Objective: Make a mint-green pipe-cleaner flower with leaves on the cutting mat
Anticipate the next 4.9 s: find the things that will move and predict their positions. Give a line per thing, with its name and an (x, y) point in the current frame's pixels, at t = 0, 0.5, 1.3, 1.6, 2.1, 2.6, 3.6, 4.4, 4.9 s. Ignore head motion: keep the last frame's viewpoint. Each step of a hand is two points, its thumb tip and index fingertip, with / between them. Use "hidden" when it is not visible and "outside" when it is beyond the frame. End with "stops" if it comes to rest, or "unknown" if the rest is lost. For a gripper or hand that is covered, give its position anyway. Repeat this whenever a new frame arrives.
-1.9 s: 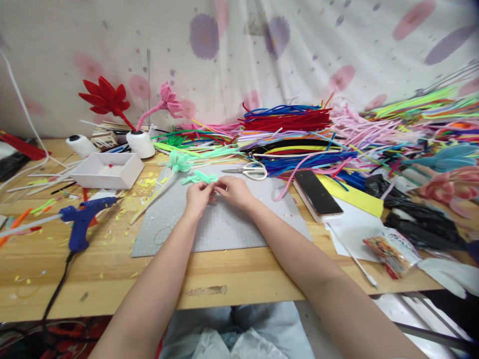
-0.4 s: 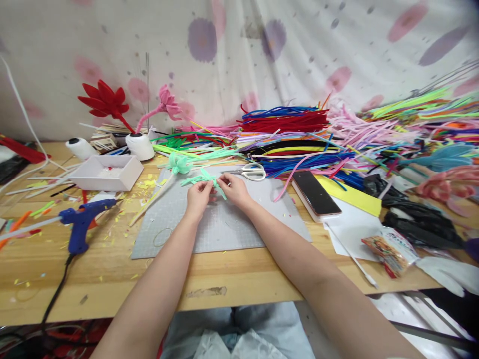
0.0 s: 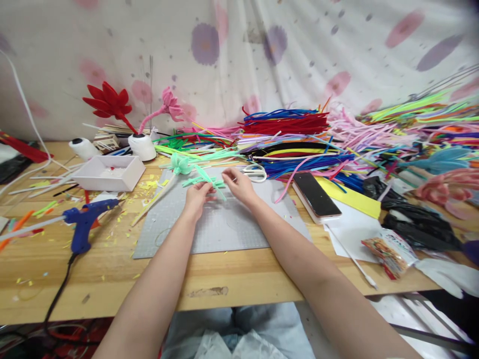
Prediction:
white-handled scissors: (248, 173) (244, 174) (227, 186) (226, 188) (226, 189) (236, 181) (250, 179) stops
mint-green pipe-cleaner leaf: (210, 181) (205, 181) (207, 179) (211, 180) (211, 180) (210, 181) (224, 181) (222, 178) (216, 189)
left hand: (214, 183)/(212, 186) (209, 183)/(206, 182) (212, 186)/(210, 182) (218, 189)/(216, 184) (217, 190)/(214, 186) (214, 185)/(210, 182) (224, 191)/(221, 185) (220, 190)/(221, 194) (213, 179)/(208, 180)
right hand: (226, 175)/(224, 175) (253, 173)/(250, 171) (229, 194)/(232, 180) (229, 196)/(228, 182) (228, 198)/(231, 188) (235, 185)/(238, 180) (217, 179)/(222, 182) (214, 181)/(222, 185) (211, 188)/(216, 195)

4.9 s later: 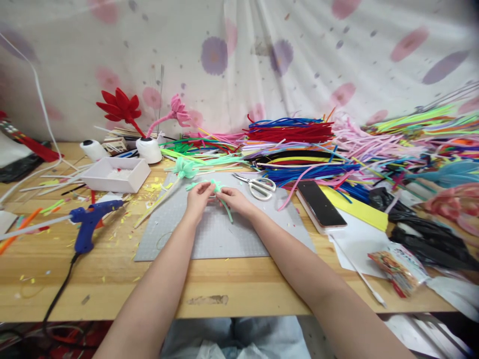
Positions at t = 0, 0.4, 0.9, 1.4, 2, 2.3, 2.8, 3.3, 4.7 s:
mint-green pipe-cleaner leaf: (220, 193) (217, 187) (215, 187) (204, 186) (198, 185) (193, 174) (195, 157) (198, 155) (206, 154)
left hand: (217, 184)/(212, 185) (219, 189)/(214, 189) (218, 186)/(214, 188) (204, 185)/(202, 185) (199, 185)/(196, 184) (193, 175)/(191, 172) (195, 158)/(192, 158) (200, 153)/(196, 153) (205, 157)/(205, 156)
right hand: (215, 193)/(220, 200) (218, 192)/(220, 197) (217, 190)/(220, 194) (205, 188)/(207, 192) (201, 189)/(203, 192) (198, 178)/(198, 181) (198, 162)/(199, 165) (200, 159)/(202, 162) (209, 160)/(208, 162)

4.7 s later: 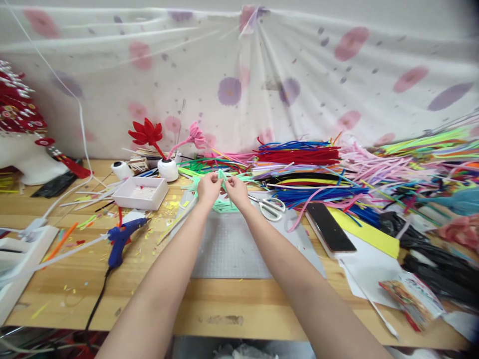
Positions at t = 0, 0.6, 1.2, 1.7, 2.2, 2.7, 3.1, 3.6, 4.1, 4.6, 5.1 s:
right hand: (224, 182)/(224, 184) (223, 182)/(224, 184) (225, 183)/(224, 186) (226, 185)/(225, 189) (226, 186)/(227, 189) (227, 185)/(228, 190) (223, 186)/(222, 193) (220, 183)/(222, 190) (218, 184)/(221, 190) (217, 187)/(220, 193) (218, 189)/(222, 196)

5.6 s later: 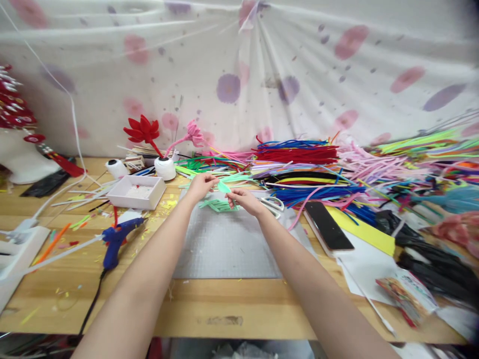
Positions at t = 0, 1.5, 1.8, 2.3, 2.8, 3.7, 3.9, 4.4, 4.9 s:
left hand: (222, 180)/(219, 182) (231, 187)/(225, 195) (228, 183)/(224, 190) (229, 185)/(223, 186) (227, 186)/(226, 183) (228, 183)/(225, 184) (231, 188)/(228, 185) (229, 194)/(228, 197) (232, 192)/(230, 194)
right hand: (228, 195)/(227, 199) (230, 186)/(229, 192) (228, 183)/(230, 192) (228, 187)/(228, 188) (229, 188)/(231, 186) (227, 188)/(227, 190) (233, 185)/(234, 187) (230, 184)/(232, 184) (228, 185)/(233, 184)

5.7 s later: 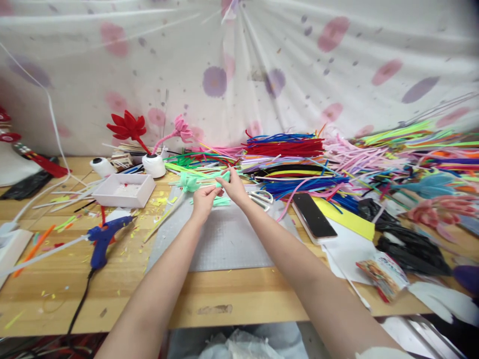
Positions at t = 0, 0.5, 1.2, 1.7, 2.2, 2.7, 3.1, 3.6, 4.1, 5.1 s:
mint-green pipe-cleaner leaf: (222, 179) (222, 178) (221, 181) (219, 180) (215, 190) (191, 183) (186, 187) (192, 188) (194, 189) (199, 196)
left hand: (221, 188)/(223, 190) (224, 188)/(224, 191) (226, 194)/(226, 197) (224, 194)/(225, 196) (217, 194)/(220, 196) (196, 189)/(198, 194) (190, 191)/(189, 197) (197, 190)/(196, 193) (187, 179)/(192, 188) (189, 184)/(188, 195)
right hand: (217, 178)/(222, 175) (218, 175)/(224, 179) (214, 181)/(215, 188) (210, 186)/(216, 187) (209, 182)/(215, 191) (188, 185)/(198, 186) (180, 185)/(189, 188) (189, 181)/(193, 185) (197, 192)/(201, 194) (206, 192)/(205, 198)

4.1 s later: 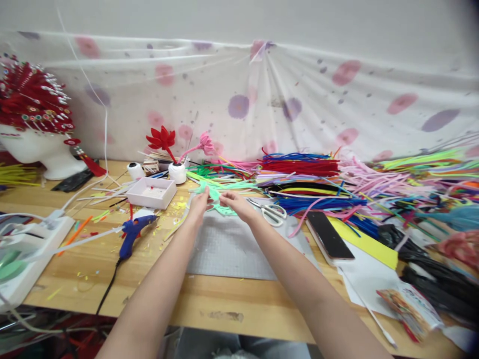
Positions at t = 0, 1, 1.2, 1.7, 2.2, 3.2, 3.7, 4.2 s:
mint-green pipe-cleaner leaf: (215, 195) (218, 202) (218, 196) (230, 204) (231, 201) (235, 200) (239, 200) (234, 199)
mint-green pipe-cleaner flower on a stem: (204, 186) (204, 186) (204, 186) (204, 186) (204, 186) (207, 191) (211, 183) (218, 199)
left hand: (210, 186)/(212, 195) (210, 190)/(208, 201) (208, 191)/(213, 200) (231, 204)/(234, 207) (232, 207)/(237, 209) (220, 202)/(214, 199) (216, 192)/(213, 192) (224, 207)/(221, 200)
right hand: (218, 198)/(221, 200) (226, 199)/(224, 205) (224, 200)/(222, 203) (231, 214)/(228, 214) (233, 213)/(229, 214) (237, 208)/(236, 211) (245, 203)/(247, 206) (236, 199)/(241, 205)

